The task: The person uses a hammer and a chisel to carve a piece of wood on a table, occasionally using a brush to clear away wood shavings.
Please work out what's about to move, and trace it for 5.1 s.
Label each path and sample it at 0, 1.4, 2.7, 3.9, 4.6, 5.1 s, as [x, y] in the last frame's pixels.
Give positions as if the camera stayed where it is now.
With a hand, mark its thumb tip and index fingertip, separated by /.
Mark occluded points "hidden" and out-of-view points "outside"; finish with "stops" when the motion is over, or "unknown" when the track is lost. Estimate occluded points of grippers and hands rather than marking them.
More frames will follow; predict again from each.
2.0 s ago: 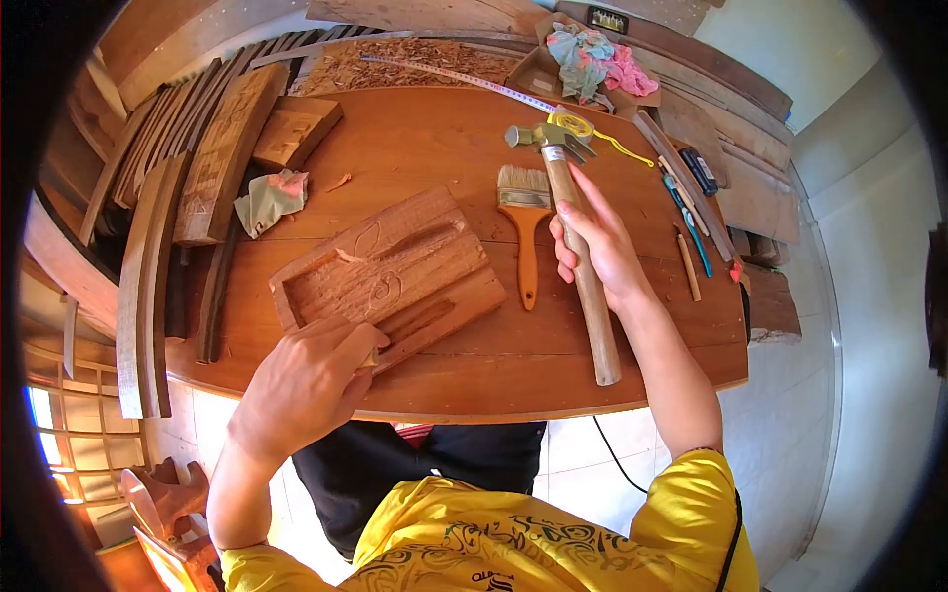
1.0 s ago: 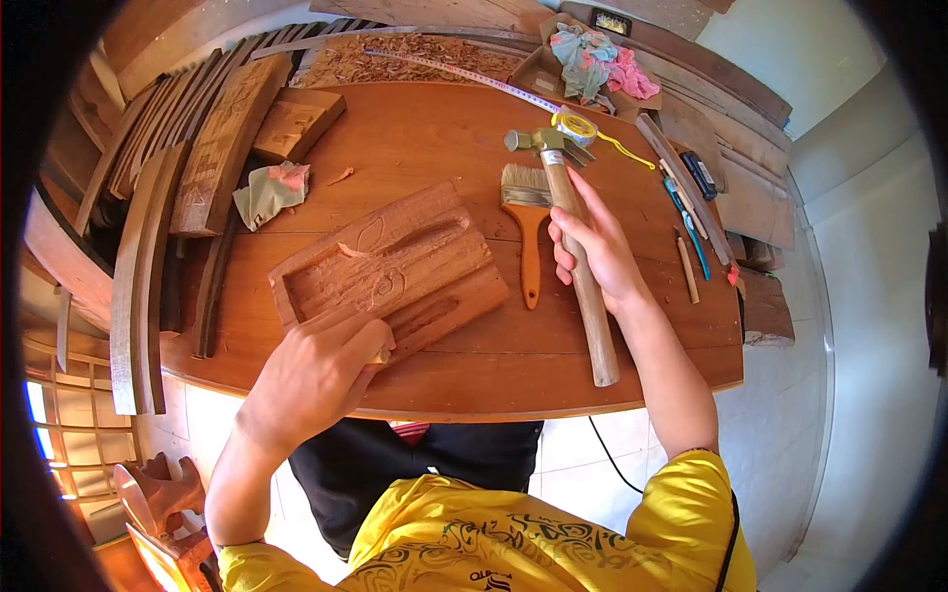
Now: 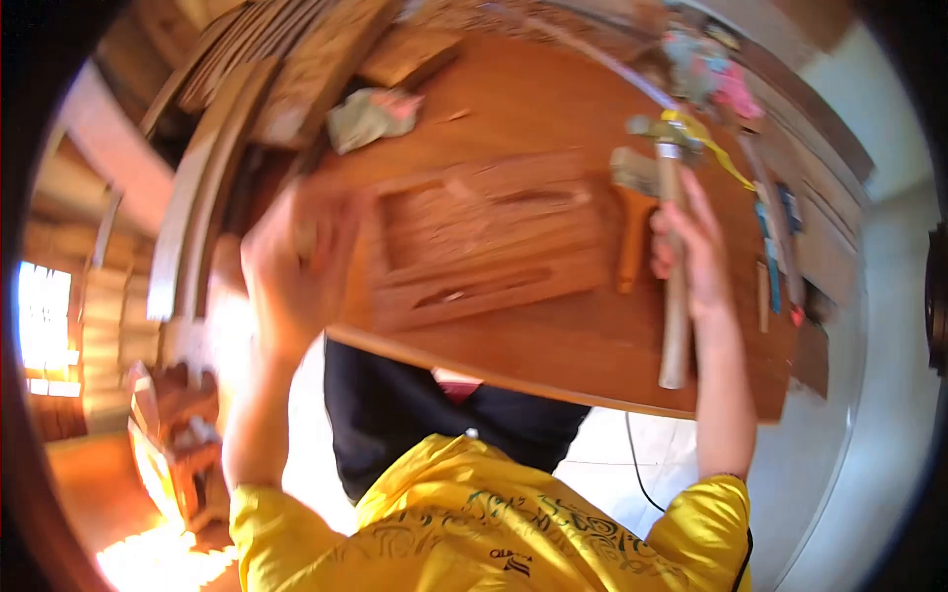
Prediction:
claw hammer with wooden handle: [674, 244] [675, 238] [675, 227] stops
wood-handled chisel: [307, 240] [302, 182] hidden [425, 240] [450, 234] [438, 253]
left hand: [350, 202]/[333, 225] [317, 172]/[318, 170] [496, 162]/[509, 139] [431, 257]/[440, 200] [450, 266]/[453, 211] [466, 297]/[432, 236]

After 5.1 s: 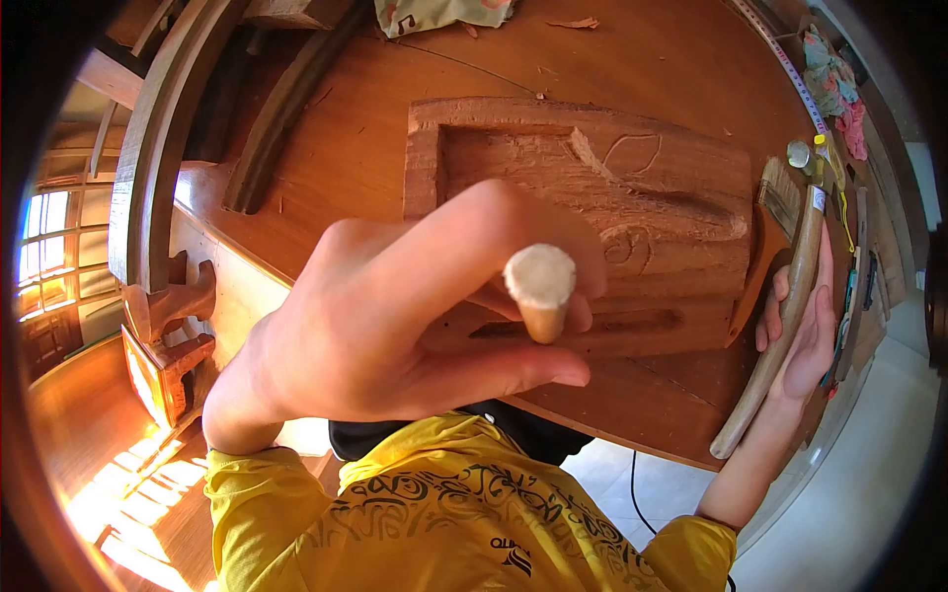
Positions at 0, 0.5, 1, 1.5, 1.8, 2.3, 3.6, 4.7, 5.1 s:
claw hammer with wooden handle: [800, 293] [801, 291] [799, 289] [801, 289] [861, 332] [862, 473] [876, 373] [870, 329] [826, 302]
wood-handled chisel: [544, 311] [502, 265] [562, 278] [591, 317] [608, 332] [606, 356] [600, 310] [549, 472] [652, 244]
left hand: [572, 401]/[545, 284] [517, 319]/[515, 206] [527, 329]/[571, 252] [533, 345]/[571, 285] [534, 359]/[569, 325] [544, 382]/[567, 341] [540, 348]/[600, 299] [544, 414]/[579, 413] [592, 298]/[651, 208]

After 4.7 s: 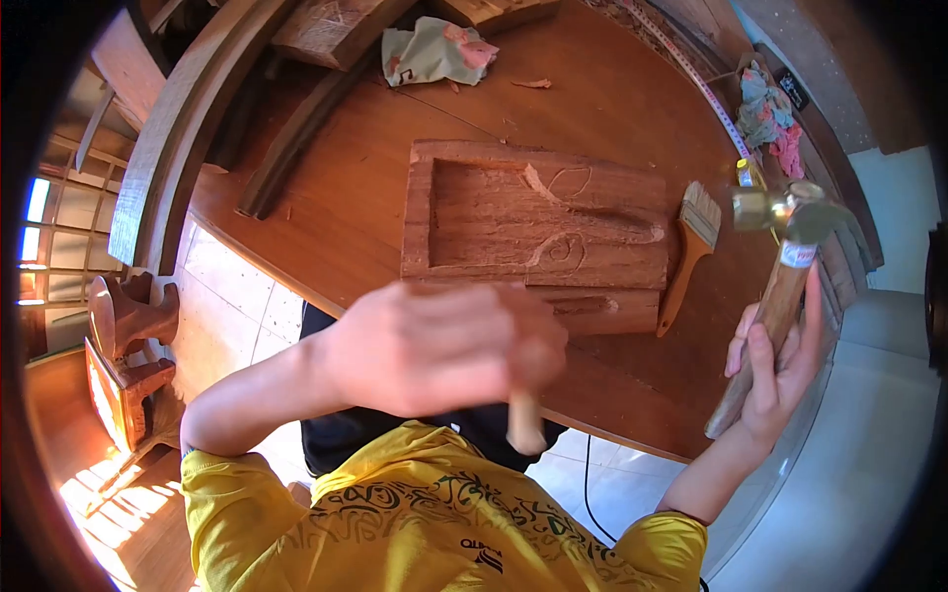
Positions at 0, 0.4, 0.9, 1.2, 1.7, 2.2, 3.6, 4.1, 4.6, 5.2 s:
claw hammer with wooden handle: [782, 293] [748, 289] [757, 291] [761, 293] [758, 295] [759, 300] [752, 307] [734, 306] stops
wood-handled chisel: [523, 407] [582, 236] [537, 261] [539, 264] [528, 297] [405, 401] [492, 416] [513, 276] [538, 258] [483, 293]
left hand: [513, 365]/[540, 350] [542, 277]/[580, 212] [510, 305]/[507, 296] [509, 303]/[510, 298] [507, 321]/[522, 298] [484, 365]/[484, 351] [503, 379]/[522, 374] [504, 312]/[512, 265] [504, 297]/[504, 279] [467, 316]/[468, 300]
right hand: [756, 327]/[803, 260] [756, 277]/[768, 239] [759, 290]/[775, 246] [763, 296]/[781, 249] [762, 297]/[779, 248] [765, 304]/[779, 253] [751, 319]/[774, 250] [735, 307]/[759, 244] [738, 302]/[760, 242] [737, 296]/[755, 241]

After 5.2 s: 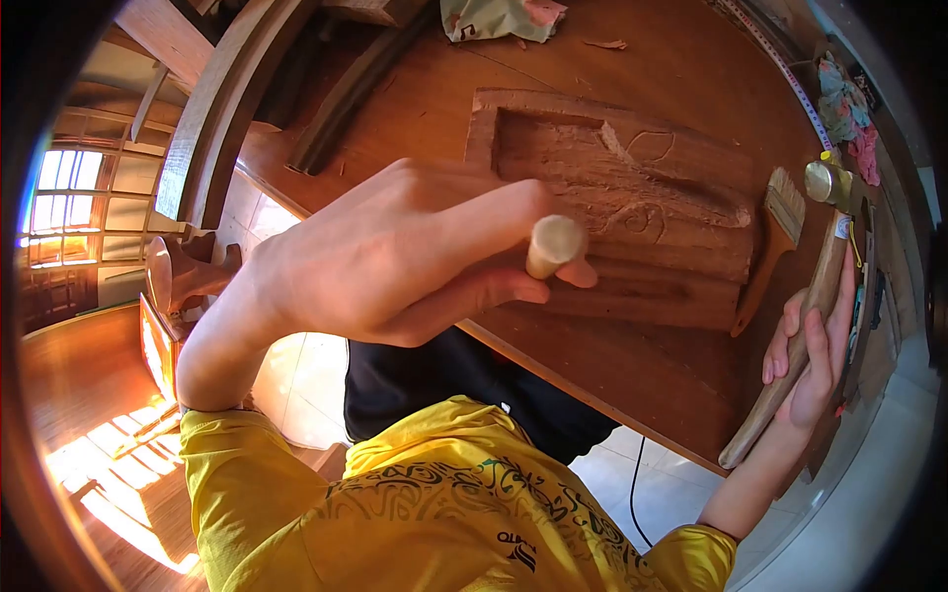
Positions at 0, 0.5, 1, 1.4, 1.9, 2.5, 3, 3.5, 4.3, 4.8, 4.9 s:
claw hammer with wooden handle: [815, 308] [816, 304] [823, 315] [826, 333] [767, 327] [813, 285] [823, 280] [838, 286] [833, 284] [829, 292] [826, 295]
wood-handled chisel: [545, 259] [636, 225] [683, 278] [676, 281] [712, 296] [742, 228] [752, 245] [724, 223] [754, 228] [556, 57] [556, 57]
carved wooden board: [615, 212] [615, 212] [615, 212] [615, 212] [606, 220] [655, 189] stops
left hand: [524, 285]/[526, 265] [595, 296]/[612, 212] [660, 310]/[675, 251] [661, 310]/[682, 257] [700, 321]/[720, 280] [731, 253]/[777, 220] [727, 239]/[728, 231] [725, 218]/[724, 226] [736, 239]/[737, 221] outside [482, 4]/outside
right hand: [821, 301]/[840, 241] [822, 304]/[839, 245] [828, 310]/[852, 251] [824, 365]/[865, 284] [763, 319]/[819, 264] [842, 255]/[840, 184] [844, 278]/[844, 198] [837, 280]/[863, 226] [831, 281]/[860, 219] [848, 262]/[859, 218] [837, 258]/[853, 214]

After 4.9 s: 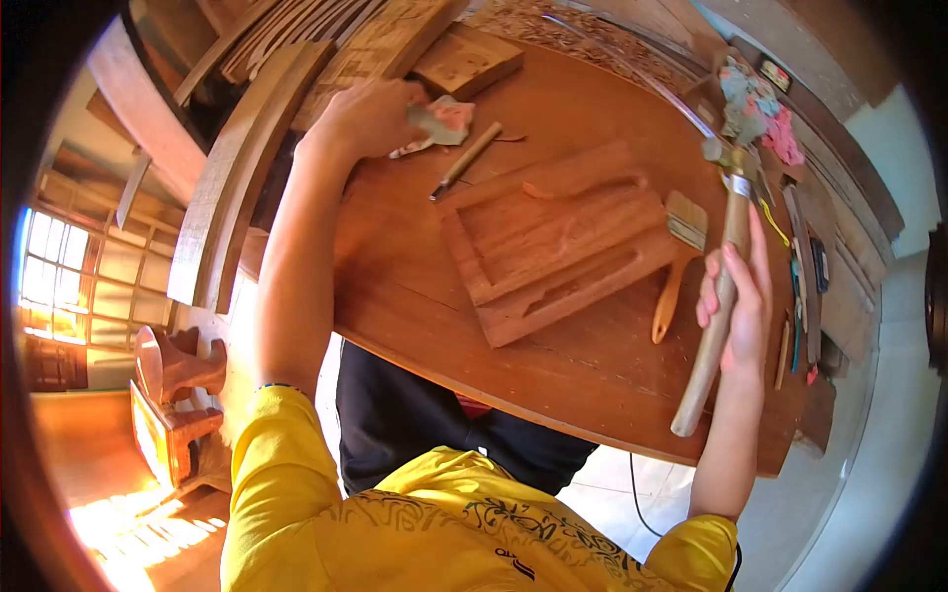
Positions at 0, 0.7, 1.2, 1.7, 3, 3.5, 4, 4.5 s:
claw hammer with wooden handle: [729, 278] [704, 291] [680, 326] [677, 339] [694, 310] [703, 299] stops
wood-handled chisel: hidden [802, 305] [802, 305] [802, 305] [775, 336] [651, 202] [636, 227] [617, 235]
left hand: [410, 123]/[416, 103] [782, 398]/[793, 393] [797, 292]/[795, 291] [800, 278]/[800, 278] [840, 354]/[853, 340] [616, 198]/[615, 181] [612, 245]/[624, 230] [624, 232]/[612, 218]
right hand: [724, 244]/[740, 201] [714, 268]/[712, 241] [699, 261]/[688, 273] [706, 262]/[695, 264] [713, 244]/[696, 250] [722, 242]/[718, 207] [724, 244]/[712, 208] [724, 246]/[701, 214]

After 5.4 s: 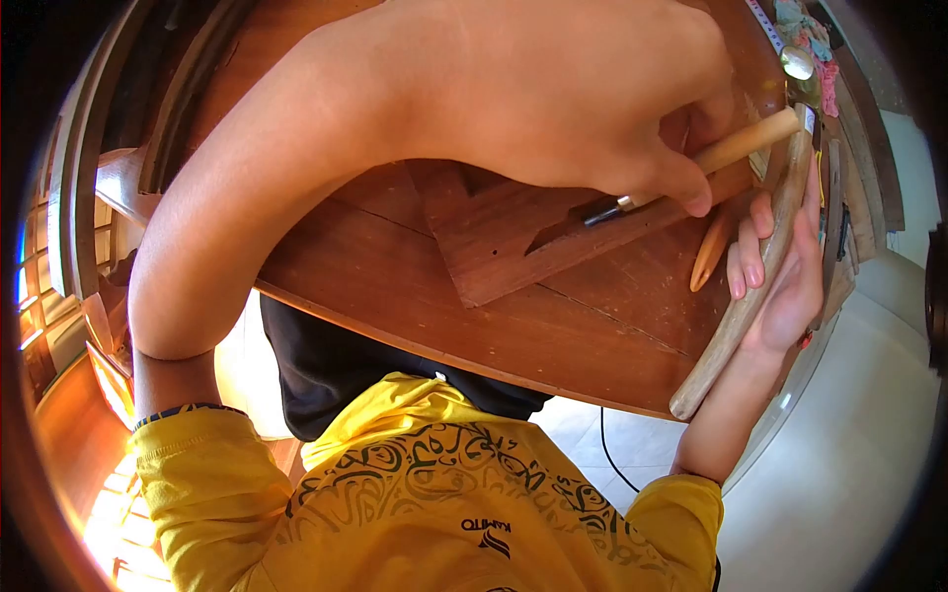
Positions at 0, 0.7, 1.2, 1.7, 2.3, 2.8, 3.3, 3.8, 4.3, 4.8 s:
claw hammer with wooden handle: [773, 252] [840, 268] [842, 273] [835, 283] [843, 284] [822, 296] [823, 298] [803, 312] [789, 324] [773, 337]
wood-handled chisel: [699, 164] [701, 183] [697, 183] [712, 197] [698, 188] [685, 189] [688, 199] [679, 205] [689, 207] [691, 213]
carved wooden board: [548, 170] [548, 170] [548, 170] [548, 170] [548, 170] [550, 149] [546, 149] [539, 150] [549, 146] [549, 144]
left hand: [717, 190]/[668, 143] [712, 194]/[672, 175] [707, 201]/[663, 183] [696, 201]/[695, 170] [709, 198]/[694, 174] [692, 180]/[652, 173] [686, 195]/[649, 181] [675, 205]/[634, 192] [675, 212]/[667, 193] [675, 223]/[657, 199]
right hand: [807, 209]/[796, 147] [831, 267]/[859, 197] [831, 268]/[856, 191] [828, 272]/[854, 199] [831, 276]/[856, 202] [810, 286]/[836, 215] [801, 291]/[829, 219] [790, 307]/[817, 233] [782, 316]/[815, 248] [769, 334]/[803, 266]

